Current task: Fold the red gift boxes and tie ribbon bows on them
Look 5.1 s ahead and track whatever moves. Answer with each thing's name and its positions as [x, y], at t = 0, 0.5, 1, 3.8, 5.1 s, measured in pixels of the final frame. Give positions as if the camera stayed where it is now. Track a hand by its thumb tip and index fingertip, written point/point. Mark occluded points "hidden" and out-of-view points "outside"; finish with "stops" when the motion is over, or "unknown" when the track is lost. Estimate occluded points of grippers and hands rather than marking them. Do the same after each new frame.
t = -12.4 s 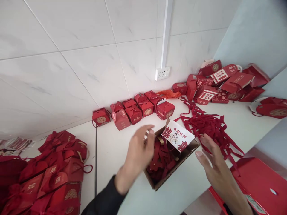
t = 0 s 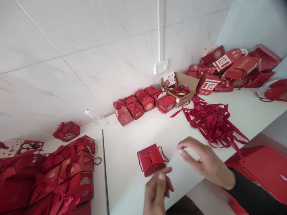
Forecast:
red gift box with cord handles: [152, 160] [152, 160] [152, 160] [160, 178] [153, 173]
left hand: [161, 175]/[167, 170] [172, 170]/[177, 171] [177, 165]/[187, 169] [158, 191]/[163, 173] [147, 177]/[153, 180]
right hand: [181, 147]/[179, 148] [187, 125]/[190, 125] [186, 141]/[184, 139] unknown

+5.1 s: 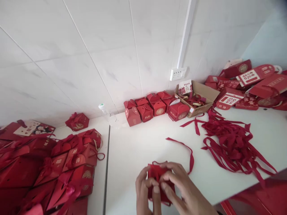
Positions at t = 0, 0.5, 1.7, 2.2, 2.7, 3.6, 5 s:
red gift box with cord handles: [159, 179] [163, 179] [165, 179] [167, 179] [165, 180] [166, 183] [165, 178]
red satin ribbon: [187, 149] [187, 149] [187, 149] [164, 172] [164, 174] [165, 176] [164, 174]
left hand: [152, 182]/[158, 186] [154, 186]/[150, 177] [120, 175]/[122, 175] [155, 169]/[159, 166] [139, 163]/[147, 162] [164, 167]/[176, 186] [138, 164]/[147, 166]
right hand: [163, 179]/[160, 180] [161, 176]/[163, 181] [176, 182]/[174, 160] [181, 182]/[183, 186] [187, 185]/[195, 201] [175, 169]/[173, 173] [191, 174]/[193, 177]

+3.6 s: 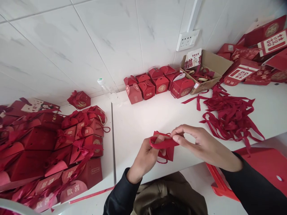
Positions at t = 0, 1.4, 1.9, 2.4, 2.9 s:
left hand: [163, 134]/[173, 149] [139, 134]/[148, 136] [149, 139]/[154, 140] [151, 147]/[153, 159] [150, 147]/[154, 146]
right hand: [173, 136]/[171, 140] [187, 141]/[187, 144] [179, 142]/[179, 148] [184, 146]/[181, 145] [185, 148]/[184, 149]

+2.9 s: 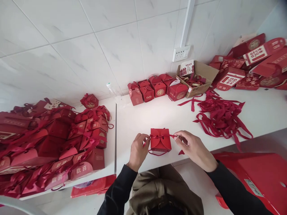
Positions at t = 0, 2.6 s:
right hand: [175, 137]/[174, 140] [165, 141]/[162, 132]

